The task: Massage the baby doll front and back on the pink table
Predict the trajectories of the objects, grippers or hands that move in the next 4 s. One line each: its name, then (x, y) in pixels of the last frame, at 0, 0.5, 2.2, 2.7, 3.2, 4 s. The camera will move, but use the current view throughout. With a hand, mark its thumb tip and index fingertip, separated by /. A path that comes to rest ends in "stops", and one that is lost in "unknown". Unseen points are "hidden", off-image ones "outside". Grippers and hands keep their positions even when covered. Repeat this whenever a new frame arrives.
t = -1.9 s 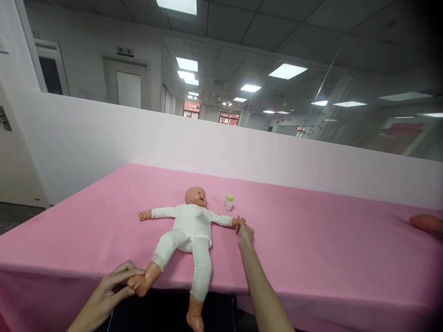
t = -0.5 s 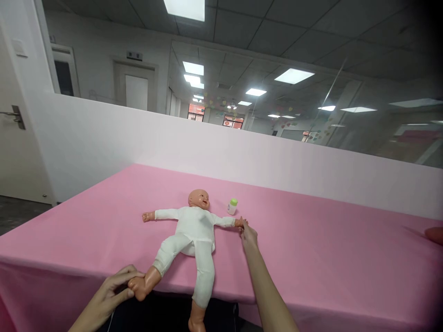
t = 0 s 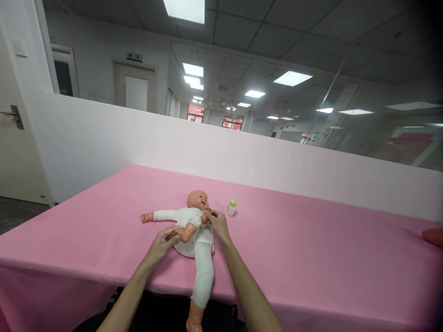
left hand: (182, 234)/(185, 233) (149, 282)/(157, 277) (157, 267)/(163, 266) (179, 242)/(182, 235) (147, 290)/(155, 288) (164, 256)/(169, 249)
right hand: (204, 209)/(207, 218) (233, 212)/(236, 221) (222, 207)/(223, 215) (213, 208)/(216, 216) unknown

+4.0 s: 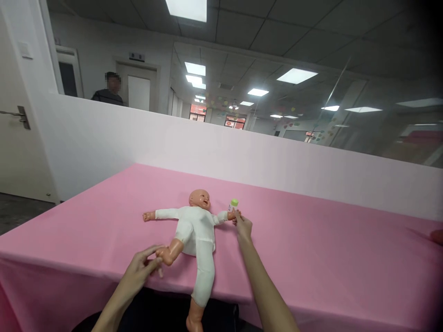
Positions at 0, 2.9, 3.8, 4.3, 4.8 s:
left hand: (165, 254)/(170, 247) (156, 211)/(152, 206) (183, 206)/(180, 204) (158, 206)/(153, 207) (194, 210)/(191, 207)
right hand: (232, 209)/(232, 217) (213, 331)/(214, 316) (218, 250)/(213, 247) (226, 314)/(223, 303) (207, 244)/(203, 244)

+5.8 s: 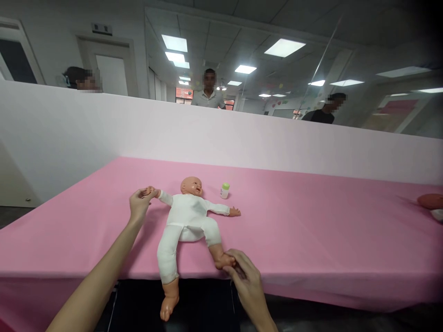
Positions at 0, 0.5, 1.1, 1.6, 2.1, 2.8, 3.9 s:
left hand: (157, 191)/(152, 190) (186, 198)/(183, 197) (147, 200)/(143, 203) (183, 197)/(180, 195) (157, 192)/(152, 194) (178, 197)/(175, 195) unknown
right hand: (225, 263)/(224, 256) (204, 230)/(201, 227) (225, 289)/(223, 279) (209, 236)/(206, 232) (222, 263)/(220, 258) (212, 242)/(209, 237) (223, 265)/(221, 259)

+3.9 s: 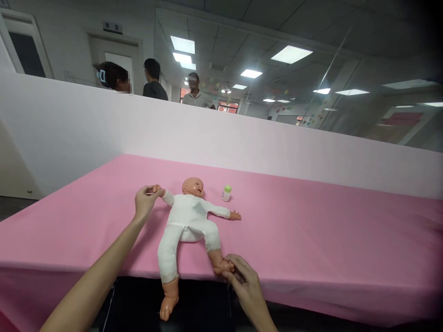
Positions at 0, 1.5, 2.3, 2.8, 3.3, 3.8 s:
right hand: (223, 269)/(222, 262) (209, 242)/(207, 237) (213, 303)/(213, 291) (233, 232)/(223, 235) (214, 202)/(203, 210) (202, 194)/(197, 199)

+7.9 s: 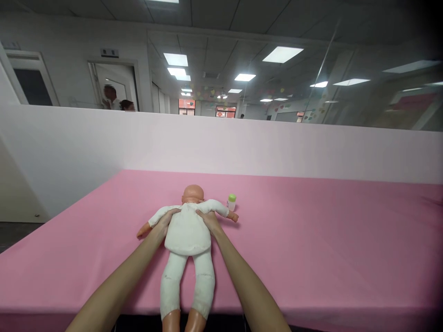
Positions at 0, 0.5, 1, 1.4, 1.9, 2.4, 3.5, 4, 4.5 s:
right hand: (197, 209)/(195, 204) (197, 209)/(198, 200) (208, 213)/(209, 218) (201, 222)/(202, 213) (238, 204)/(235, 197) (232, 205)/(233, 196) (186, 199)/(194, 176) (180, 192)/(197, 165) (191, 185)/(199, 165)

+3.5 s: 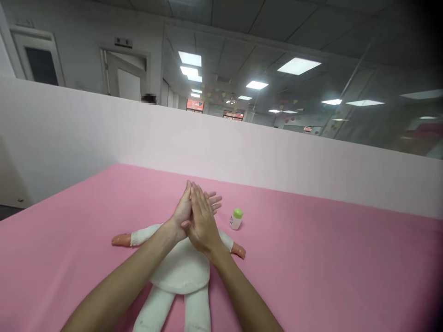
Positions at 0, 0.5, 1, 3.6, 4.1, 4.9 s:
left hand: (193, 181)/(218, 191) (184, 196)/(200, 195) unknown
right hand: (183, 214)/(197, 184) (176, 208)/(205, 173) (194, 201)/(207, 172) (194, 242)/(185, 248) (194, 251)/(191, 260) (187, 271)/(187, 276)

